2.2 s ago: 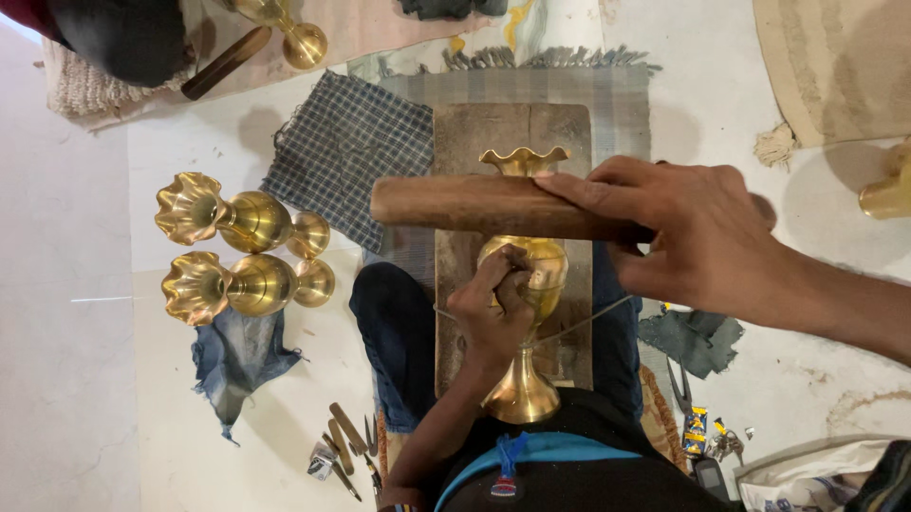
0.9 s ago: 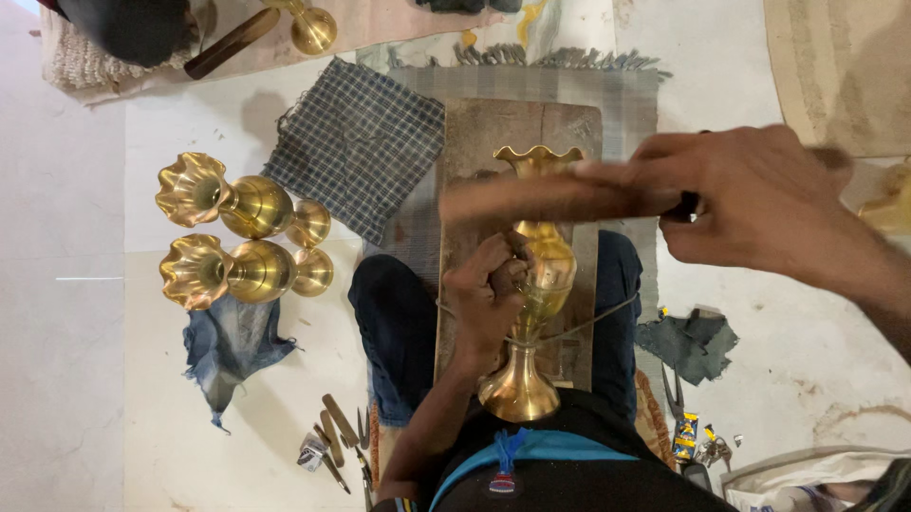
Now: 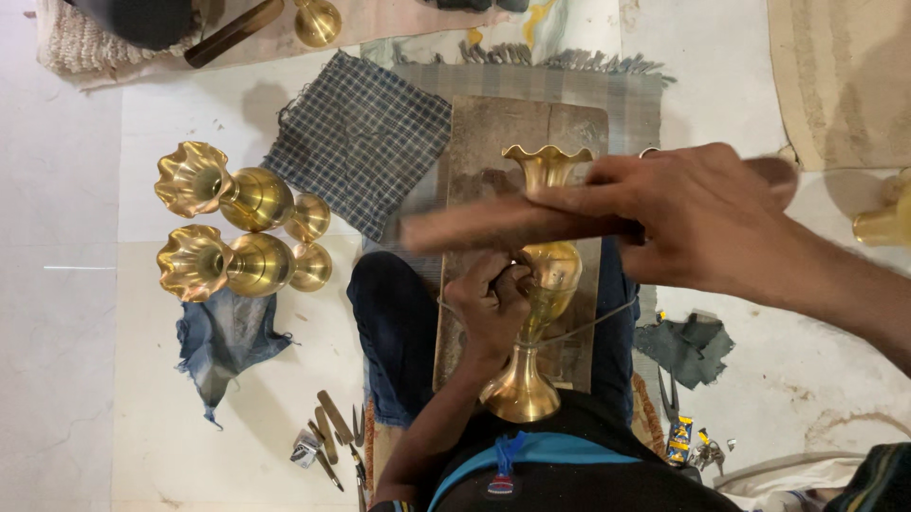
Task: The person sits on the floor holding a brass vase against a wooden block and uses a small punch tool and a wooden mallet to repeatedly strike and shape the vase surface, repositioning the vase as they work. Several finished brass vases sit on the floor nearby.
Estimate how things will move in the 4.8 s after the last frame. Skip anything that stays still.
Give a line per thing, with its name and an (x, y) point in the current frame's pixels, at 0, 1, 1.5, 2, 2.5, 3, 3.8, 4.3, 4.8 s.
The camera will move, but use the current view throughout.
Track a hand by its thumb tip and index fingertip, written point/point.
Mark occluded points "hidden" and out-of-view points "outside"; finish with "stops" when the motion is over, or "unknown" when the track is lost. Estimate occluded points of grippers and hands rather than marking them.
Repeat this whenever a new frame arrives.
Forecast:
wooden mallet stick: (598, 208) (628, 226) (602, 184) (560, 184) (662, 339) (585, 279) (603, 257) (629, 277) (618, 310)
small punch tool: (517, 265) (540, 250) (523, 250) (460, 255) (481, 275) (517, 260) (525, 270) (555, 270) (556, 279)
left hand: (511, 263)/(520, 257) (510, 271)/(547, 245) (513, 287)/(528, 246) (474, 259)/(465, 237) (496, 291)/(500, 281) (516, 276)/(518, 238) (524, 301)/(535, 254) (519, 293)/(561, 256) (517, 296)/(570, 268)
right hand: (635, 236)/(535, 192) (659, 282)/(651, 213) (653, 216)/(587, 146) (613, 232)/(606, 152) (632, 356)/(640, 350) (599, 325)/(613, 270) (647, 294)/(610, 238) (640, 338)/(659, 270) (624, 369)/(642, 310)

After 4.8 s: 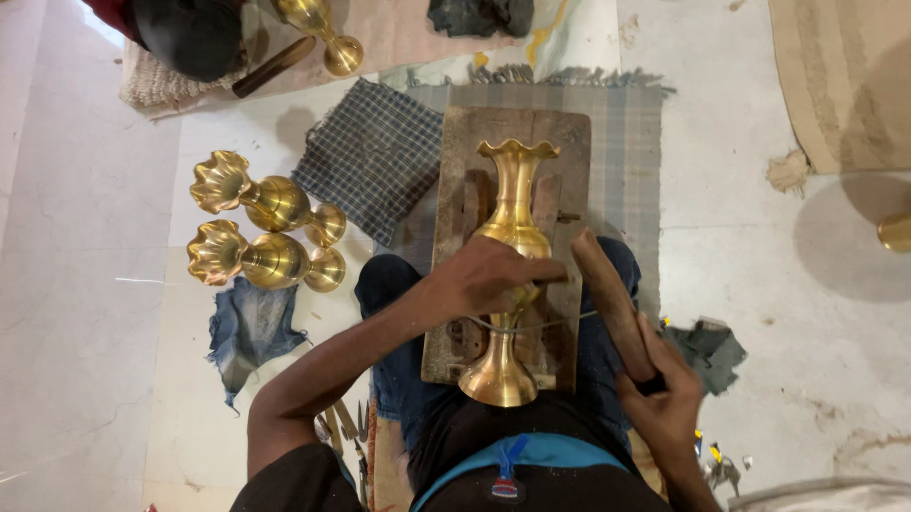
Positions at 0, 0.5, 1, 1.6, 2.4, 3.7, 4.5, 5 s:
wooden mallet stick: (616, 313) (597, 330) (615, 333) (611, 304) (562, 229) (659, 345) (644, 358) (653, 323)
small punch tool: (549, 279) (550, 281) (548, 282) (510, 250) (508, 263) (553, 296) (562, 301) (554, 285)
left hand: (513, 295)/(562, 267) (524, 280)/(580, 266) (518, 284)/(560, 271) (498, 268)/(511, 236) (506, 306)/(500, 255) (501, 299)/(566, 285) (525, 287)/(583, 295) (508, 303)/(564, 268)
right hand: (623, 373)/(639, 312) (594, 376)/(612, 315) (608, 373)/(634, 324) (614, 363)/(632, 303) (631, 275)/(588, 201) (624, 351)/(657, 318) (597, 368)/(625, 331) (637, 358)/(669, 318)

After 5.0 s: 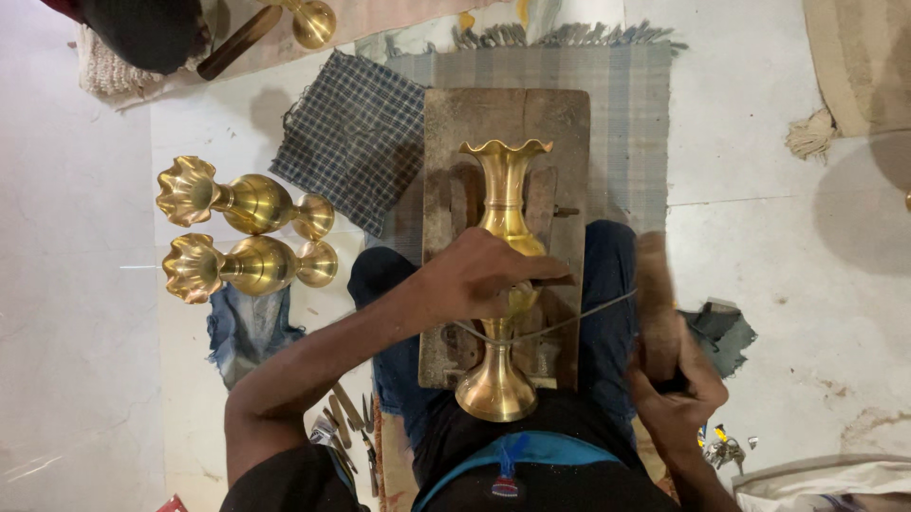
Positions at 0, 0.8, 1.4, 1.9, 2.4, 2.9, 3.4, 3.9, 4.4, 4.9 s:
wooden mallet stick: (658, 313) (595, 263) (595, 230) (625, 302) (624, 321) (628, 321) (640, 228) (581, 233) (576, 209) (579, 198)
small punch tool: (552, 280) (509, 252) (524, 252) (546, 271) (565, 286) (557, 282) (541, 257) (525, 261) (524, 254) (505, 246)
left hand: (505, 300)/(563, 262) (502, 299)/(511, 239) (509, 304)/(520, 242) (511, 300)/(564, 258) (522, 282)/(577, 279) (526, 278)/(572, 273) (507, 293)/(540, 243) (514, 299)/(526, 246) (510, 306)/(515, 246) (501, 295)/(499, 240)
right hand: (641, 349)/(675, 308) (629, 323)/(625, 248) (674, 280)/(649, 213) (651, 355)/(657, 295) (617, 376)/(640, 315) (634, 359)/(657, 316) (682, 287)/(673, 219) (649, 270)/(605, 195) (636, 266)/(586, 202) (630, 258)/(602, 180)

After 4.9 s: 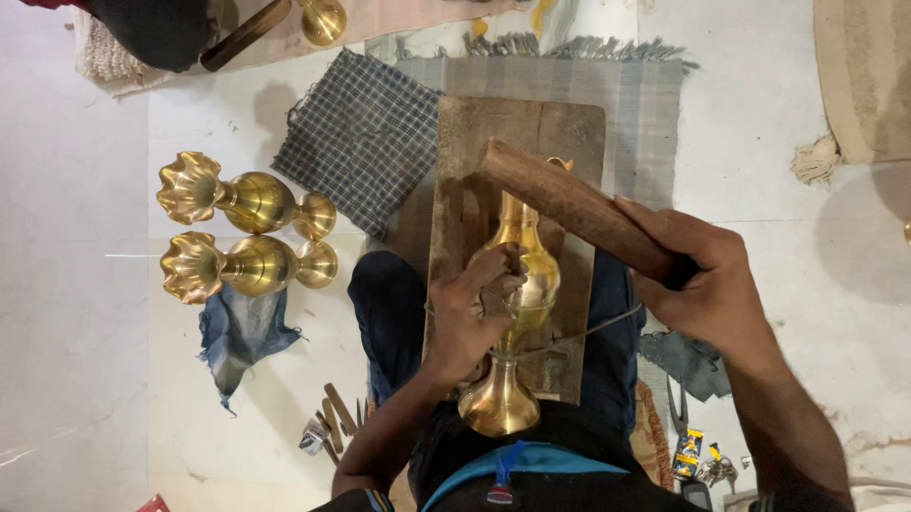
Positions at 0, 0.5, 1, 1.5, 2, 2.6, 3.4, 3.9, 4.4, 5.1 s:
wooden mallet stick: (591, 215) (604, 256) (633, 319) (687, 317) (640, 236) (605, 212) (560, 175) (625, 182) (591, 172) (559, 167)
small punch tool: (511, 257) (534, 273) (567, 284) (567, 285) (534, 256) (510, 260) (503, 239) (537, 242) (507, 235) (507, 243)
left hand: (504, 307)/(505, 251) (507, 309)/(536, 261) (527, 282)/(583, 275) (522, 287)/(574, 275) (524, 293)/(532, 239) (505, 305)/(510, 269) (508, 278)/(500, 229) (503, 273)/(534, 233) (511, 275)/(514, 238) (516, 273)/(510, 234)
right hand: (639, 277)/(616, 199) (675, 308)/(648, 229) (616, 369)/(651, 315) (662, 363)/(695, 315) (690, 293)/(676, 217) (652, 247)/(584, 177) (635, 213)/(559, 164) (656, 263)/(636, 190) (634, 187)/(558, 140) (609, 191)/(517, 173)

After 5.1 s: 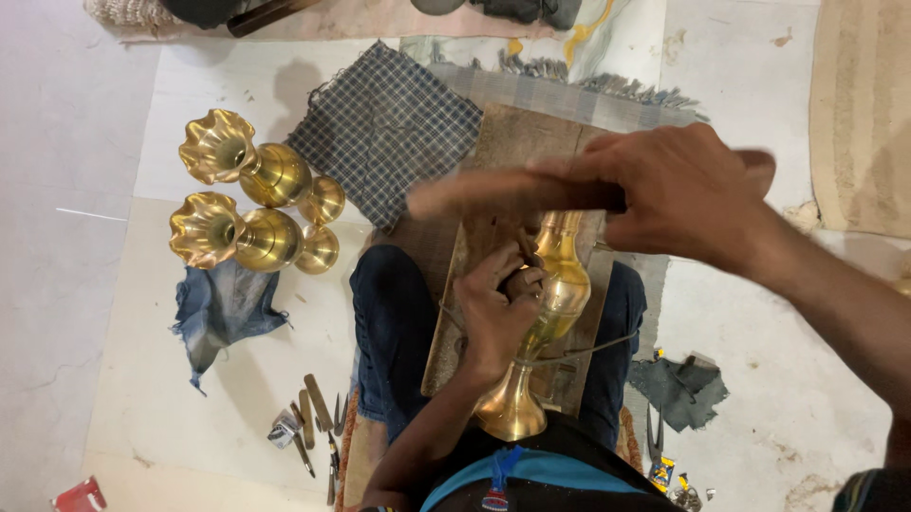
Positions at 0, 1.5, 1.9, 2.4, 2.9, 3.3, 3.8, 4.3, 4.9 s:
wooden mallet stick: (591, 186) (515, 438) (508, 457) (592, 437) (610, 359) (617, 397) (667, 424) (645, 401) (670, 429)
small punch tool: (524, 253) hidden hidden hidden hidden hidden hidden hidden (539, 332)
brass vase with fluted rim: (549, 287) (542, 277) (544, 280) (539, 303) (536, 309) (537, 353) (534, 362) (544, 367) (545, 376)
wooden work block: (530, 260) (530, 260) (530, 260) (530, 260) (528, 266) (530, 295) (533, 285) stops
left hand: (528, 284)/(528, 245) (512, 353)/(490, 361) (500, 348)/(484, 367) (450, 323)/(447, 340) (459, 247)/(489, 243) (453, 294)/(469, 276) (433, 313)/(435, 303) (527, 302)/(522, 293) (535, 349)/(565, 328)
right hand: (636, 216)/(549, 186) (524, 423)/(531, 375) (516, 430)/(533, 399) (556, 438)/(556, 398) (581, 328)/(561, 305) (596, 381)/(571, 346) (596, 415)/(627, 370) (563, 442)/(574, 412) (609, 443)/(620, 423)

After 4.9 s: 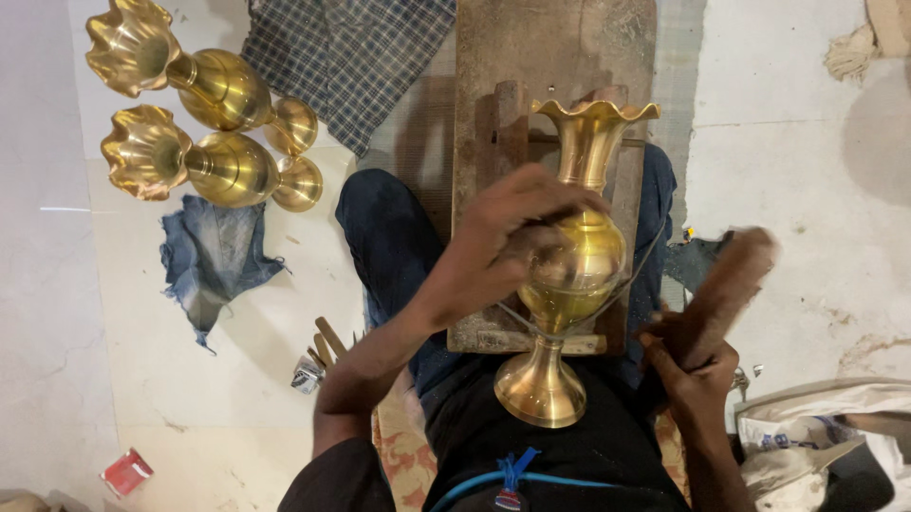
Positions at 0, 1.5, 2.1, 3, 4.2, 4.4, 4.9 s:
wooden mallet stick: (709, 313) (772, 341) (763, 389) (765, 259) (736, 335) (717, 349) (711, 358)
small punch tool: (558, 218) (680, 277) (665, 302) (642, 231) (627, 287) (626, 298) (624, 302)
left hand: (555, 239)/(588, 207) (633, 272)/(662, 280) (611, 281)/(621, 288) (586, 256)/(656, 221) (572, 274)/(641, 275) (589, 288)/(651, 293) (574, 288)/(638, 300)
right hand: (643, 338)/(653, 316) (707, 382)/(768, 348) (699, 400)/(755, 397) (769, 329)/(798, 241) (723, 386)/(761, 348) (710, 383)/(743, 364) (690, 385)/(729, 369)

